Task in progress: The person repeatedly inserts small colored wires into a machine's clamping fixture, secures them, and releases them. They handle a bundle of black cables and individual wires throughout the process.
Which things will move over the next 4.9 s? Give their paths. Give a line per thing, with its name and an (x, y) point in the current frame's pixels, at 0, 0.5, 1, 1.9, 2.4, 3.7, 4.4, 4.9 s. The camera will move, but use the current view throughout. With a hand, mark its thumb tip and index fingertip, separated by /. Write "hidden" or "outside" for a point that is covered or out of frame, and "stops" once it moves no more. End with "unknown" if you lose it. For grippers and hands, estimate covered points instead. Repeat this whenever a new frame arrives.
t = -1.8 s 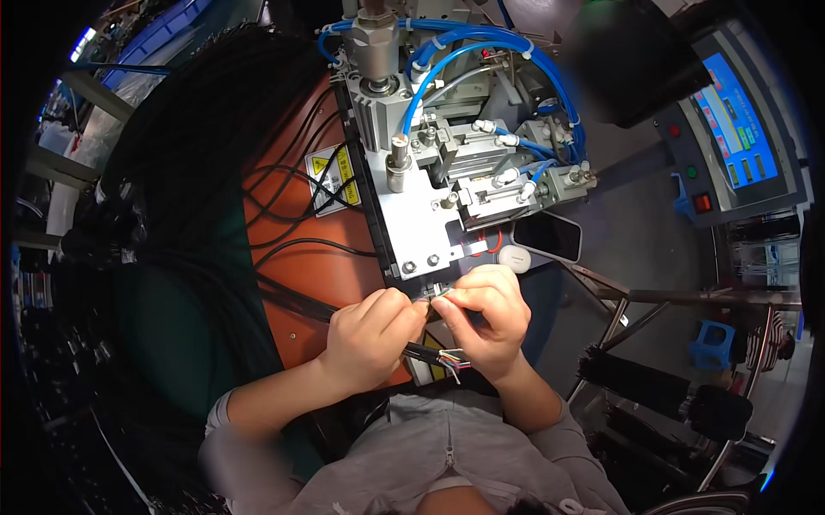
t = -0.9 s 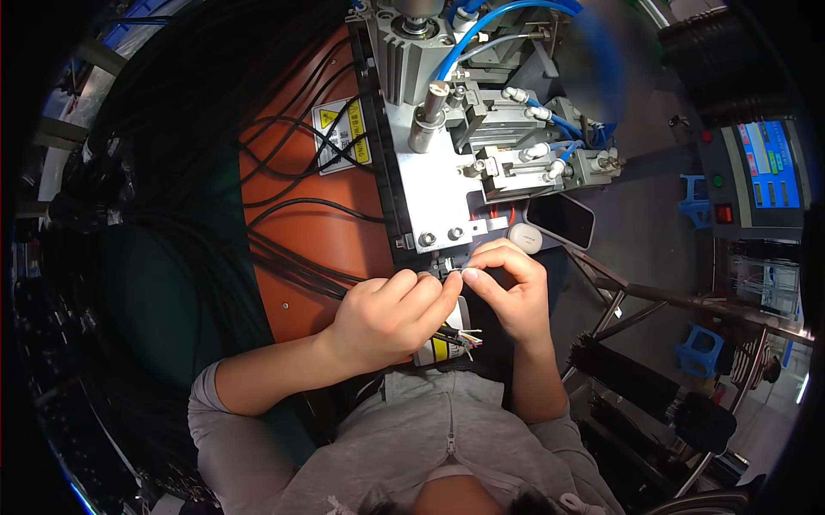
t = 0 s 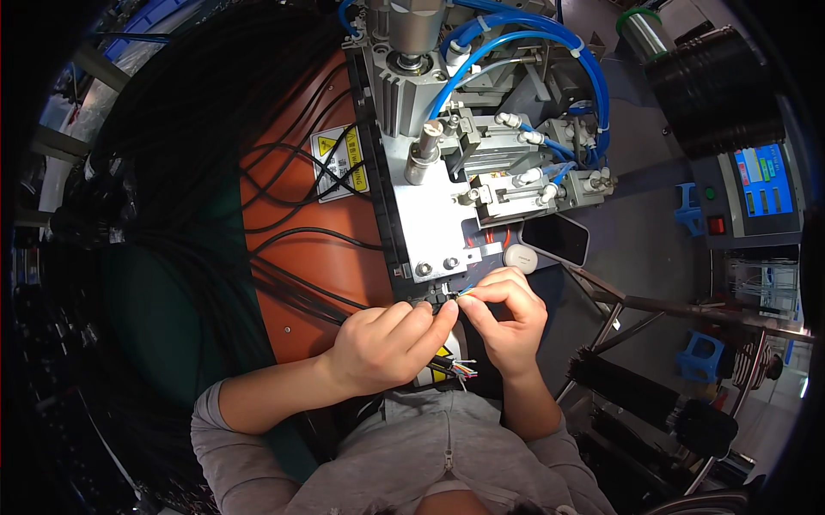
black cable with colored wires: (443, 300) (436, 291) (432, 290) (364, 214) stops
black cable with colored wires: hidden hidden hidden (453, 309) (439, 307) (433, 292) (372, 260) (372, 260)
black cable with colored wires: hidden hidden hidden hidden hidden hidden (433, 331) (447, 308)
left hand: (424, 327)/(453, 304) (424, 322)/(438, 296) (420, 316)/(439, 291) (438, 324)/(451, 297) (424, 315)/(422, 312) (421, 314)/(440, 292) (406, 318)/(419, 296) (428, 315)/(428, 301)
right hand: (458, 299)/(468, 294) (459, 287)/(463, 285) (453, 283)/(454, 286) (460, 315)/(471, 304) (438, 308)/(449, 297) (456, 283)/(459, 286) (442, 348)/(445, 329) (443, 311)/(463, 285)

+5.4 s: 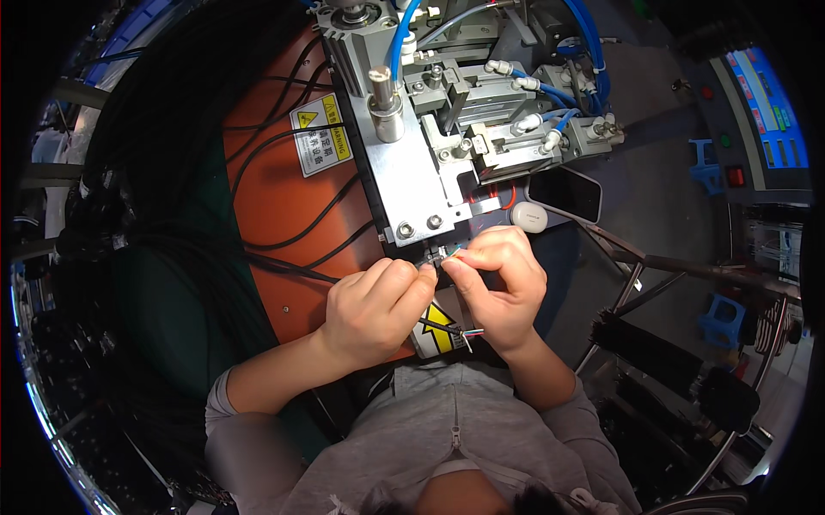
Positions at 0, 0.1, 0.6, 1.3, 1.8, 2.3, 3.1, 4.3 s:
black cable with colored wires: (432, 263) (435, 263) (432, 258) (430, 253) (362, 230) stops
black cable with colored wires: hidden hidden hidden hidden (443, 323) (438, 286) (430, 283) (433, 259)
right hand: (444, 263)/(460, 257) (452, 264)/(467, 260) (457, 248)/(462, 249) (450, 245)/(452, 248) (461, 321)/(458, 306) (449, 289)/(447, 276) (441, 282)/(448, 275) (460, 255)/(464, 254)

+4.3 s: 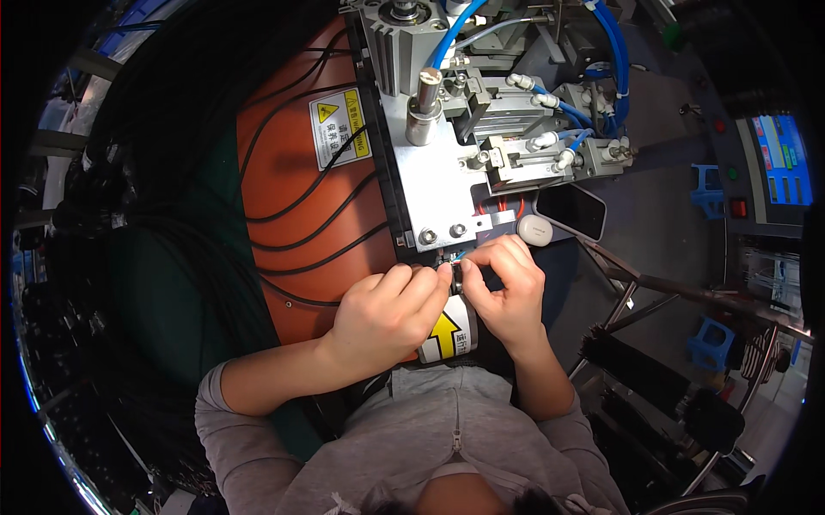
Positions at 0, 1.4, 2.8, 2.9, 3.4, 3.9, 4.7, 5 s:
bundle of black cables: hidden hidden hidden hidden hidden (230, 301) (214, 244) (231, 261)
black cable with colored wires: (443, 265) (442, 249) (435, 259) (432, 259) (316, 276) (376, 229) stops
left hand: (425, 294)/(440, 266) (431, 276)/(451, 252) (420, 284)/(429, 264) (416, 282)/(428, 264) (382, 284)/(387, 262) (138, 227)/(133, 228) (117, 153)/(123, 148) (178, 164)/(181, 163)
right hand: (469, 262)/(473, 263) (473, 238)/(470, 231) (452, 279)/(455, 257) (467, 275)/(465, 252) (541, 247)/(531, 244) (291, 338)/(277, 284) (223, 306)/(220, 292) (233, 302)/(239, 264)

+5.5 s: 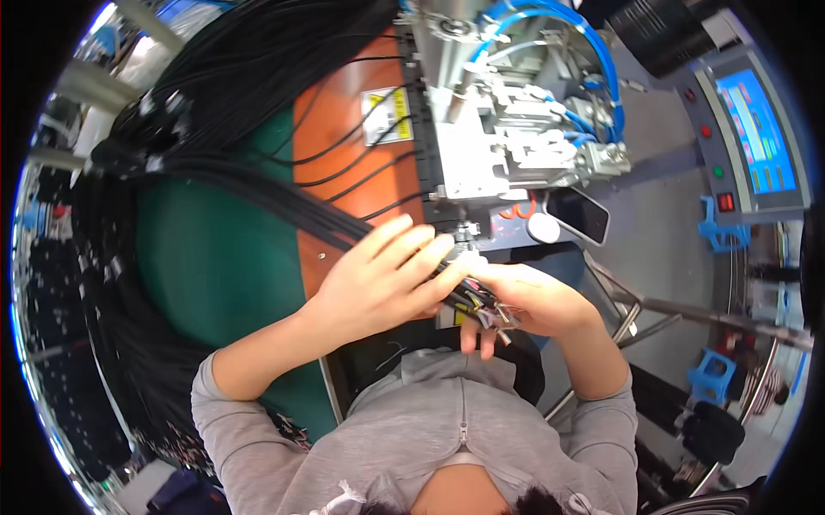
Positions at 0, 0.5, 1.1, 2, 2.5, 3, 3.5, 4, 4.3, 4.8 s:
bundle of black cables: (316, 219) (338, 214) (333, 217) (338, 229) (338, 231) (334, 242) (333, 230) (337, 226) stops
black cable with colored wires: hidden (492, 246) (470, 241) (473, 235) (478, 234) (465, 226) (466, 226) (416, 197) stops
left hand: (439, 297)/(463, 257) (453, 265)/(459, 241) (457, 264)/(456, 242) (454, 269)/(465, 252) (447, 266)/(466, 244) (447, 254)/(471, 237) (448, 250)/(459, 233) (441, 259)/(447, 240) (458, 263)/(465, 240) (461, 259)/(462, 241)
right hand: (484, 270)/(443, 294) (493, 267)/(498, 252) (466, 257)/(471, 239) (480, 254)/(493, 248) (492, 253)/(496, 255) (485, 241)/(490, 241) (483, 236)/(483, 240) (487, 283)/(489, 270) (473, 260)/(480, 244) (476, 240)/(484, 235)

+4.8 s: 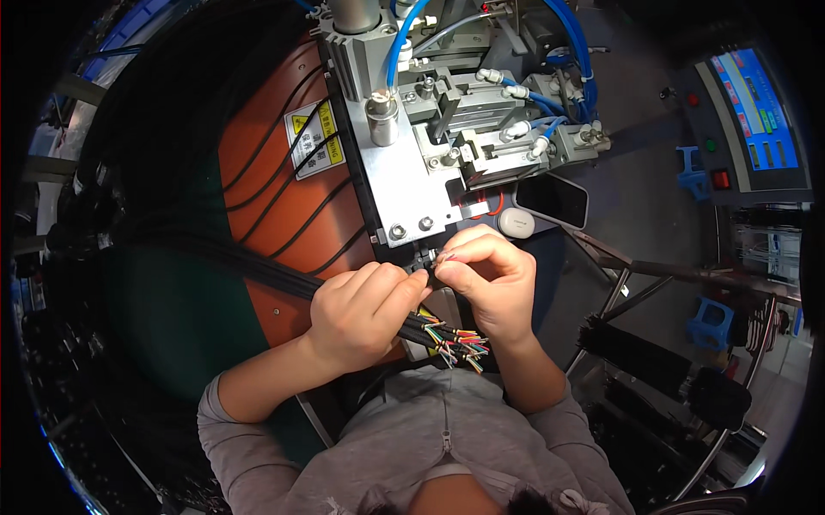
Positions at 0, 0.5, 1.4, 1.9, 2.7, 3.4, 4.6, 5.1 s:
bundle of black cables: (281, 278) (285, 282) (283, 282) (271, 272) (264, 264) (247, 269) (236, 268) (237, 262)
black cable with colored wires: (429, 272) (439, 270) (427, 259) (412, 248) hidden hidden hidden hidden
left hand: (422, 292)/(419, 274) (415, 292)/(437, 271) (408, 287)/(425, 262) (391, 279)/(401, 265) (386, 277)/(404, 254) (400, 282)/(401, 263) (400, 274)/(409, 254) (406, 266)/(416, 248)
right hand: (435, 272)/(444, 263) (456, 269)/(461, 266) (440, 252)/(441, 256) (431, 236)/(433, 240) (419, 281)/(416, 263) (329, 421)/(225, 256) unknown

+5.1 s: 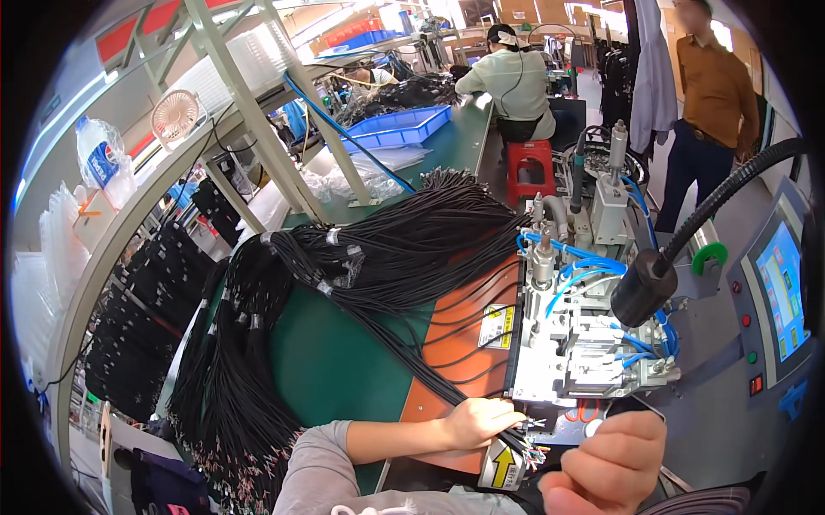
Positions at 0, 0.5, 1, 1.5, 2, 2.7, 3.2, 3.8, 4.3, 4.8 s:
bundle of black cables: (415, 366) (417, 366) (419, 370) (427, 376) (439, 384) (439, 390) (434, 399) (429, 387) (433, 389) (429, 383)
black cable with colored wires: (518, 422) (523, 423) (525, 425) (520, 430) (524, 427) (530, 435) (526, 425) (526, 425) hidden hidden
right hand: (544, 468)/(545, 480) (567, 466)/(564, 461) (562, 444)/(555, 450) (526, 433)/(538, 423) (524, 430)/(533, 418) (538, 441)/(542, 440) (540, 427)/(543, 428) (543, 422)/(545, 428) (525, 450)/(528, 437) (541, 445)/(547, 438)

